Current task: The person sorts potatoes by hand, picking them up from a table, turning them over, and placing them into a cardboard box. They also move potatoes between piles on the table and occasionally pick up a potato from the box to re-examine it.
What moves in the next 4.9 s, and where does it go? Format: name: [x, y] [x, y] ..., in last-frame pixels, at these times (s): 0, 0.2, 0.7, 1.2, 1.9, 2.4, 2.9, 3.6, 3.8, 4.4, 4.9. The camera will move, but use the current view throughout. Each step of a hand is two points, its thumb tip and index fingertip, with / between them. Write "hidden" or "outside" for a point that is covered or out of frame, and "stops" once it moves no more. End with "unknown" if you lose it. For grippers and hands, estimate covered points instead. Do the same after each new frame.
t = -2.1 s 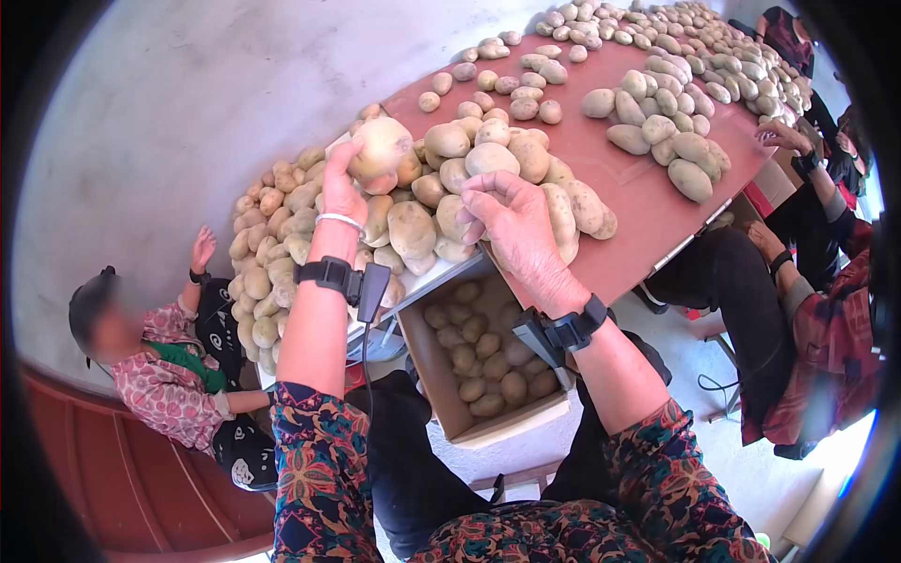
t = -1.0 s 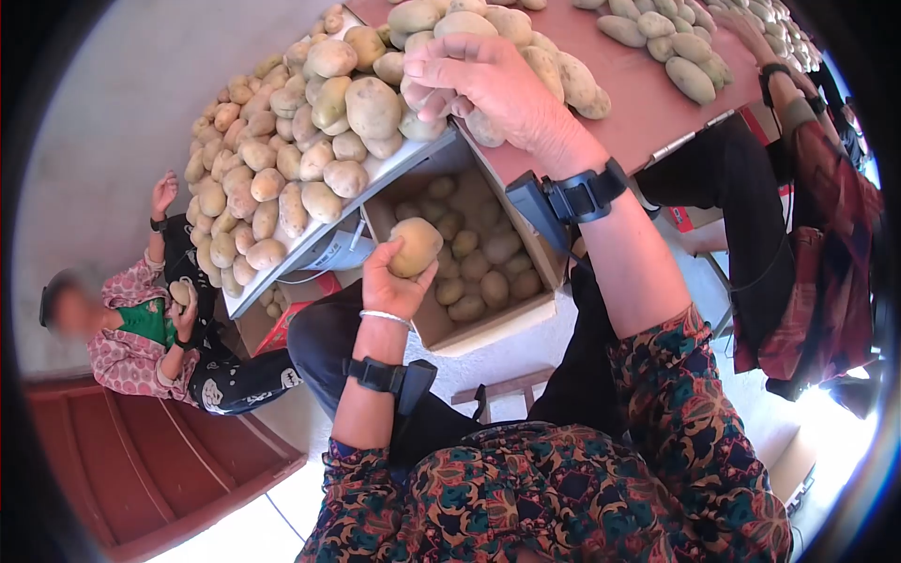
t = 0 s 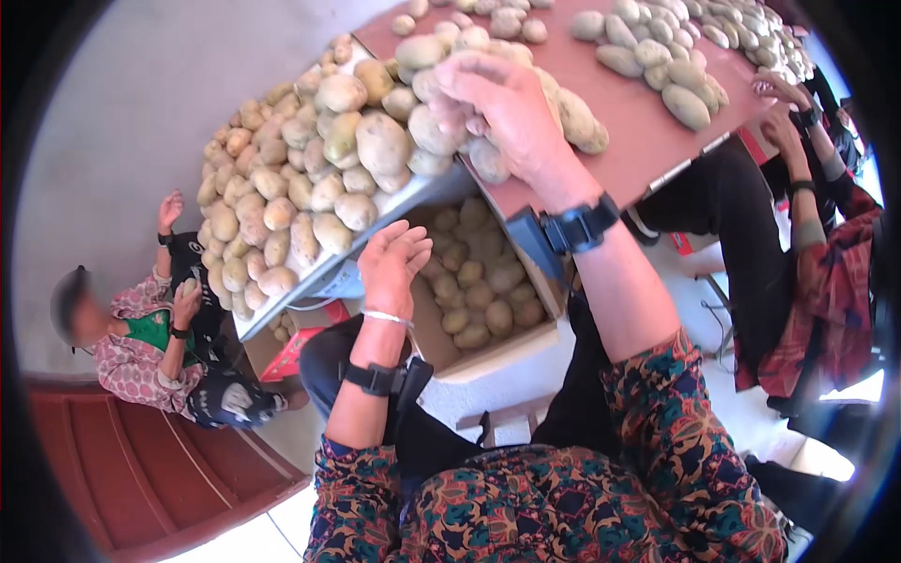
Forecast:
oblong tan potato: [342, 93] [342, 93] [339, 94] [343, 88] [305, 136] [314, 278] [286, 306] [289, 292] [296, 287] [439, 280] hidden
left hand: [407, 234]/[404, 225] [364, 188]/[358, 174] [346, 112]/[314, 98] [361, 94]/[334, 71] [268, 150]/[298, 130] [259, 289]/[303, 272] [240, 338]/[272, 305] [248, 327]/[278, 292] [252, 317]/[288, 292] [423, 271]/[434, 275] [404, 246]/[408, 240]
right hand: [445, 74]/[432, 76] [461, 64]/[449, 66] [456, 71]/[446, 75] [441, 82]/[431, 85] [436, 86]/[425, 88] [433, 98]/[426, 93] [445, 91]/[434, 86] [415, 117]/[406, 111] [412, 116]/[404, 112] [414, 106]/[410, 109] [426, 92]/[417, 92]

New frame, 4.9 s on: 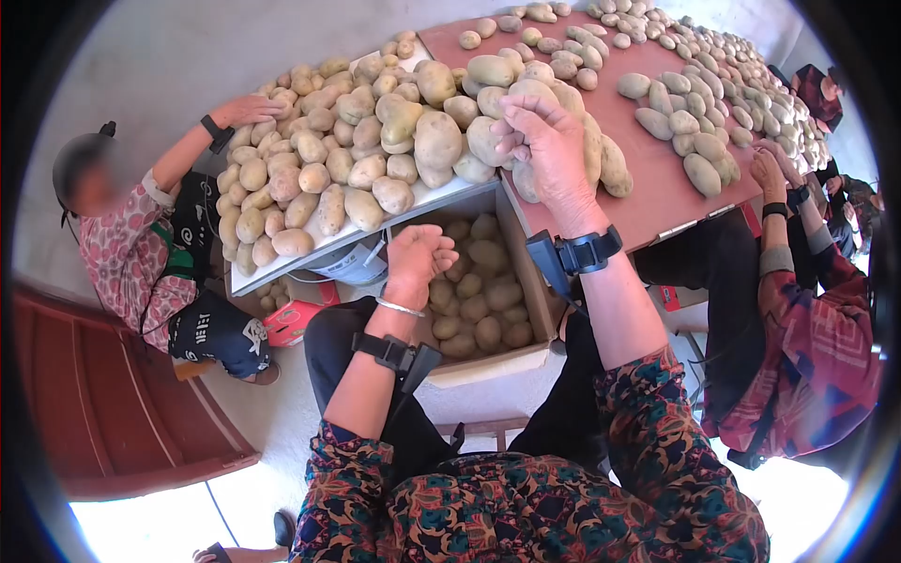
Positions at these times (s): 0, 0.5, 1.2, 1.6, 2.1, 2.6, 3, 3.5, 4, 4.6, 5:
large beige potato: [438, 139] [438, 139] [441, 132] [456, 144] [410, 151] [364, 185] [326, 204] [316, 193] [369, 188] [435, 248] [450, 261]
greenish pear-shaped potato: [400, 121] [400, 121] [400, 121] [400, 121] [400, 121] [400, 121] [393, 129] [410, 122] [422, 168] [479, 215] [479, 217]
left hand: [435, 236]/[437, 232] [435, 156]/[409, 150] [461, 148]/[420, 133] [481, 168]/[441, 139] [417, 181]/[379, 146] [371, 181]/[360, 175] [308, 192]/[317, 186] [290, 186]/[312, 177] [332, 168]/[372, 161] [450, 235]/[446, 233] [429, 226]/[428, 217]
right hand: [509, 107]/[499, 105] [492, 121]/[490, 108] [473, 138]/[473, 133] [448, 143]/[458, 133] [416, 158]/[400, 124] [412, 151]/[418, 151] [403, 138]/[383, 118] [397, 98]/[397, 96] [413, 134]/[400, 148] [446, 195]/[461, 206] [454, 193]/[466, 209]

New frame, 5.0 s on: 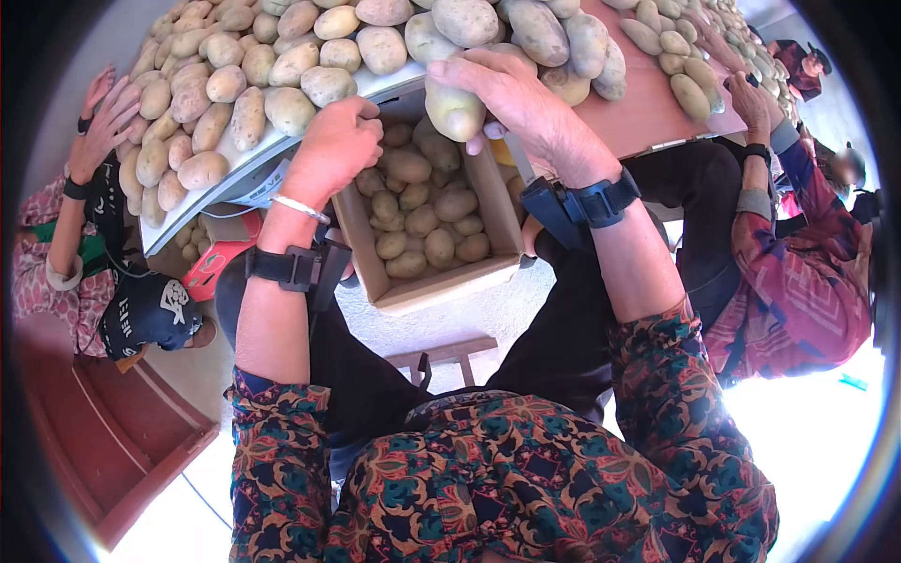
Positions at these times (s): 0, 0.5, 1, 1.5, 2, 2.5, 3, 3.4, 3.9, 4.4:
greenish pear-shaped potato: [455, 106] [458, 156] hidden hidden hidden hidden hidden hidden hidden hidden
smooth oval pale potato: outside outside outside outside outside outside [344, 26] [359, 46] hidden hidden
left hand: [379, 122]/[374, 113] [364, 111]/[368, 105] [351, 114]/[355, 106] [353, 106]/[356, 98] [345, 107]/[350, 98] [339, 78]/[356, 73] [312, 47]/[329, 22] [327, 57]/[351, 39] [366, 124]/[347, 114] [370, 121]/[352, 115]
right hand: [433, 70]/[439, 95] [435, 152]/[445, 139] [432, 183]/[435, 169] outside outside outside [372, 64]/outside [382, 79]/[355, 8] [534, 18]/outside [592, 16]/[604, 8]

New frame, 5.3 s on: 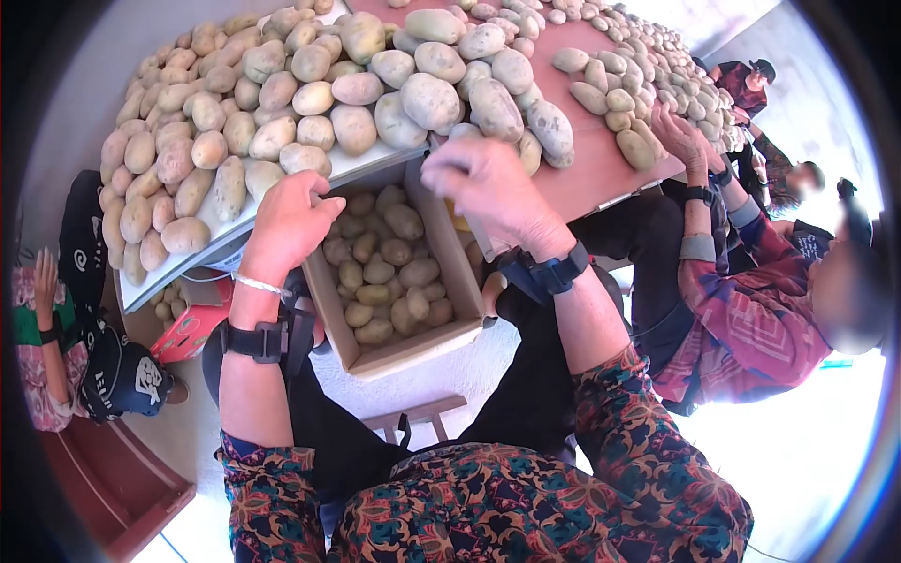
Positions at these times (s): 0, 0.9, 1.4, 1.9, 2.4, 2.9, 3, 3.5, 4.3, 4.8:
long dark-speckled potato: [494, 110] [486, 93] [405, 201] hidden hidden hidden hidden hidden hidden hidden
large scarred potato: [434, 25] [434, 25] [434, 25] [434, 25] [434, 25] [434, 25] [434, 25] [427, 26] [407, 33] [389, 115]
left hand: [333, 203]/[319, 191] [339, 204]/[323, 196] [331, 199]/[318, 190] [331, 196]/[318, 186] [332, 192]/[324, 184] [332, 189]/[321, 179] [326, 189]/[315, 179] [310, 188]/[301, 182] [305, 183]/[297, 176] [322, 165]/[328, 161]
right hand: [430, 177]/[427, 170] [504, 84]/[489, 73] [401, 166]/[394, 185] [421, 248]/[423, 239] [406, 198]/[411, 190] [434, 93]/[429, 95] [440, 70]/[439, 69] [427, 14]/[434, 3] [387, 21]/[389, 6] [362, 83]/[358, 88]

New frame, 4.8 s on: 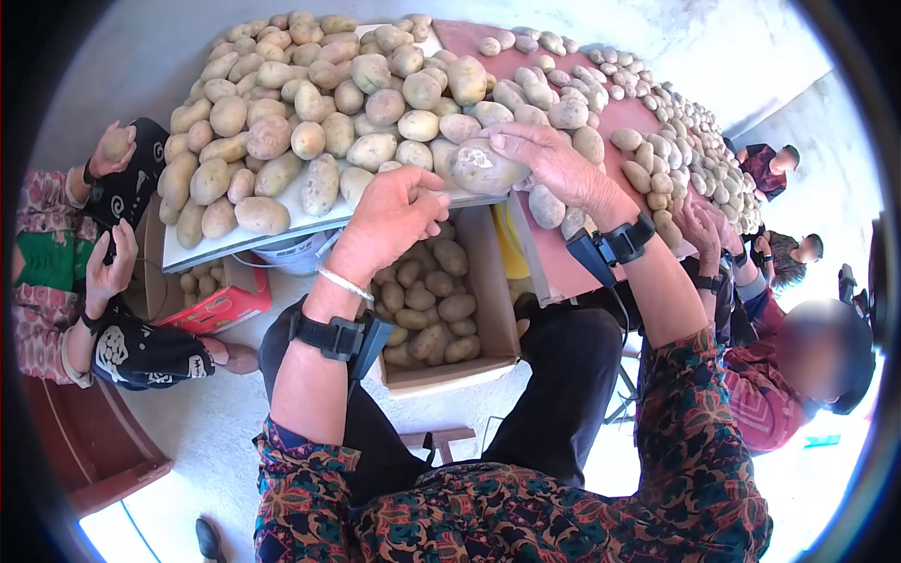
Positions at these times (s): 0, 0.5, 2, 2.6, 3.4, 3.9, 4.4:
large scarred potato: [489, 165] [465, 174] hidden hidden hidden hidden hidden
large yellow-green potato: [467, 80] [467, 80] [467, 80] [466, 80] [469, 86] [433, 123] [489, 165]
left hand: [443, 198]/[442, 194] [446, 184]/[425, 195] [397, 197]/[386, 190] [410, 199]/[395, 191] [418, 201]/[407, 192] [369, 124]/[416, 140] [465, 190]/[447, 114]
right hand: [496, 139]/[480, 138] [466, 156]/[452, 148] [511, 125]/[506, 130] [463, 66]/[473, 72] [462, 71]/[481, 55] [445, 151]/[456, 89] [527, 204]/[527, 139]

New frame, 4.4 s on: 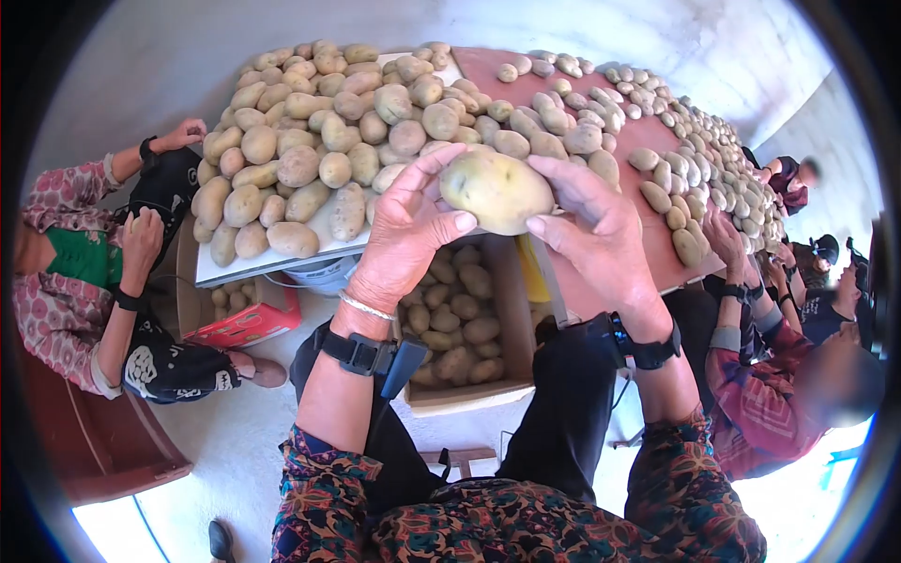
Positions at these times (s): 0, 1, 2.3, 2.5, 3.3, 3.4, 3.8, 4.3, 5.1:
large yellow-green potato: [496, 191] [486, 195] [497, 193] [505, 191] [515, 195] [515, 198] [519, 221] [498, 281] hidden
left hand: [474, 215]/[458, 145] [454, 194]/[456, 171] [488, 216]/[461, 166] [493, 219]/[466, 167] [498, 219]/[488, 184] [496, 220]/[491, 186] [506, 226]/[483, 178] [506, 286]/[490, 259] [498, 222]/[493, 211]
right hand: [532, 225]/[531, 165] [518, 220]/[516, 176] [523, 204]/[506, 179] [531, 200]/[511, 174] [525, 206]/[522, 181] [526, 208]/[522, 184] [535, 215]/[519, 205] [513, 268]/[519, 261] [619, 198]/[607, 193]

